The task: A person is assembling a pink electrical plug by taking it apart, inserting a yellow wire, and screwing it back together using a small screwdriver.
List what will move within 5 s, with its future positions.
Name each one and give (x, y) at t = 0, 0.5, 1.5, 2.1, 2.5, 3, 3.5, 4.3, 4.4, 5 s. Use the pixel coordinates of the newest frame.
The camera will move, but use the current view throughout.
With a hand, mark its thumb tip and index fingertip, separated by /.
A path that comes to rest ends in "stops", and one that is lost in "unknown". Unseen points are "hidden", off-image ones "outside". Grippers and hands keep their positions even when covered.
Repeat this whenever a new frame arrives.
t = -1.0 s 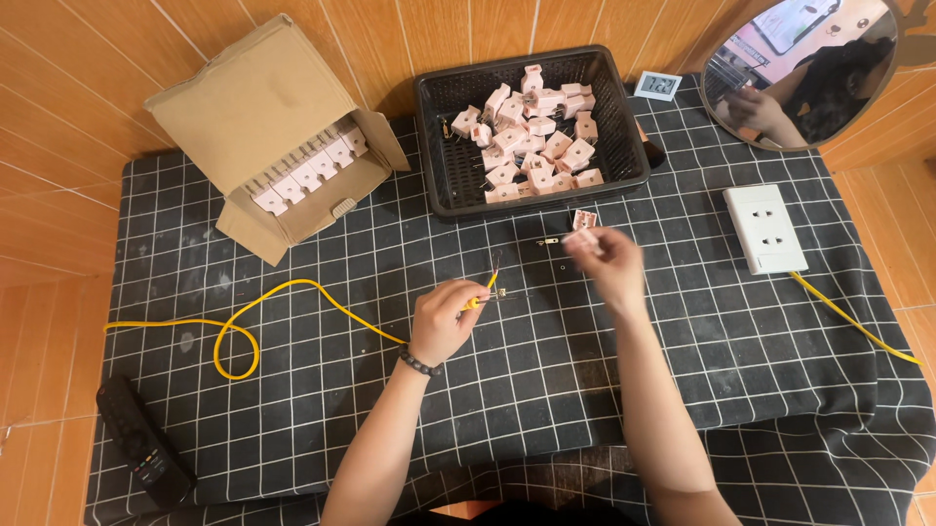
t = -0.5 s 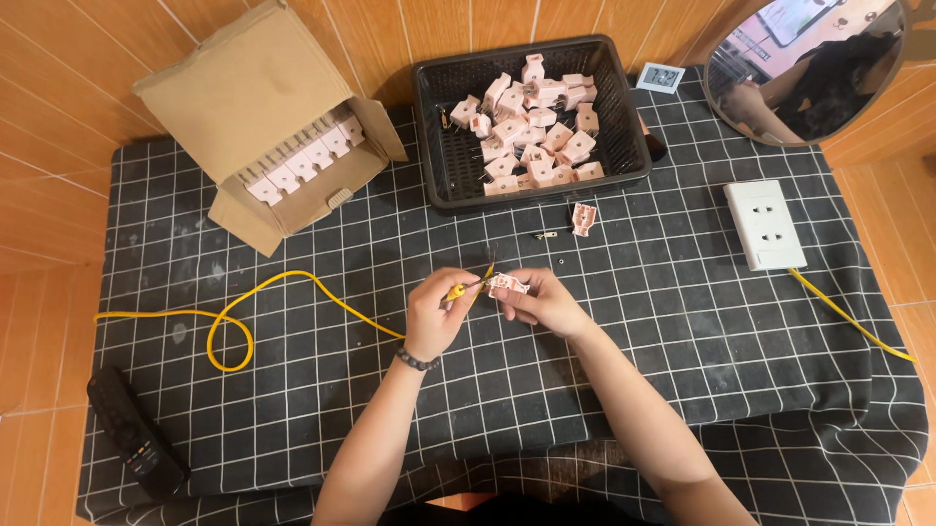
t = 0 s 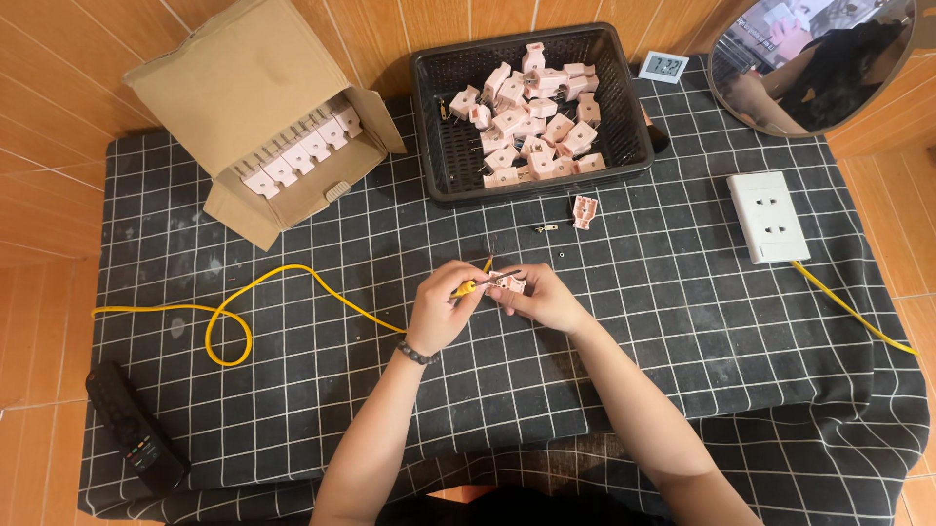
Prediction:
pink plug half: (507, 282) (507, 283) (539, 243) (543, 242) (541, 243) (543, 243) (541, 243) (546, 238) (569, 229) (527, 248)
small yellow-handled screwdriver: (468, 288) (467, 284) (477, 278) (474, 274) (472, 274) (474, 267) (474, 276) (475, 267) (465, 264) (463, 271)
left hand: (482, 281)/(486, 279) (483, 279)/(483, 271) (472, 275)/(478, 274) (469, 271)/(473, 270) (463, 270)/(470, 272) (469, 271)/(474, 269) (468, 273)/(468, 250) (470, 272)/(478, 260) (458, 266)/(466, 254) (457, 272)/(465, 266)
right hand: (489, 293)/(485, 290) (493, 282)/(490, 290) (538, 246)/(531, 235) (539, 246)/(535, 231) (536, 249)/(538, 234) (538, 249)/(539, 236) (536, 247)/(536, 237) (540, 241)/(542, 241) (566, 229)/(561, 243) (527, 250)/(518, 245)

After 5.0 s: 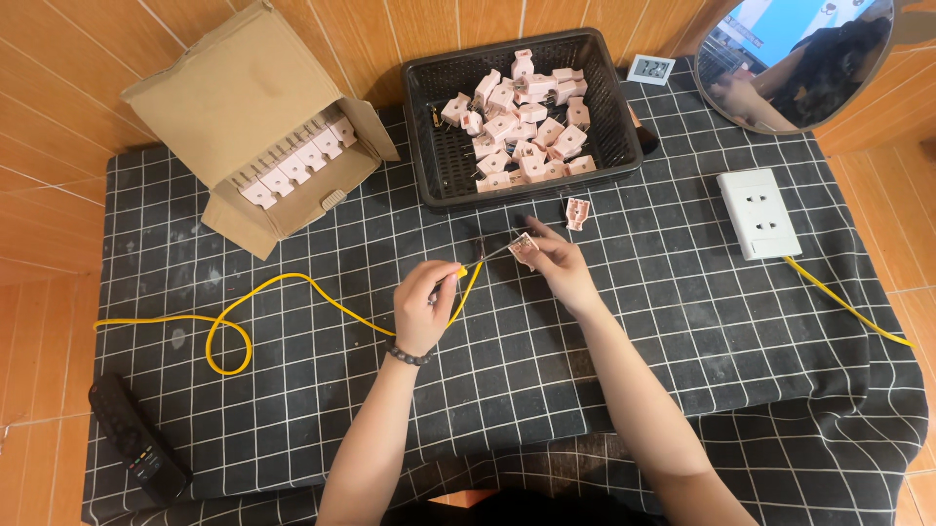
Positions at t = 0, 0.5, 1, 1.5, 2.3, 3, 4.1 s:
pink plug half: (524, 248) (529, 244) (528, 245) (522, 254) (506, 270) (511, 262) (509, 260)
small yellow-handled screwdriver: (461, 272) (460, 272) (455, 274) (434, 260) stops
left hand: (455, 273)/(463, 267) (453, 273)/(460, 267) (445, 271)/(455, 265) (441, 264)/(435, 254) (421, 268)/(420, 255) (183, 439)/(133, 441) (175, 439)/(141, 443)
right hand: (524, 250)/(515, 245) (529, 244)/(520, 246) (527, 247)/(522, 243) (518, 255)/(510, 256) (500, 275)/(494, 276) (504, 266)/(502, 273) (503, 263)/(500, 268)

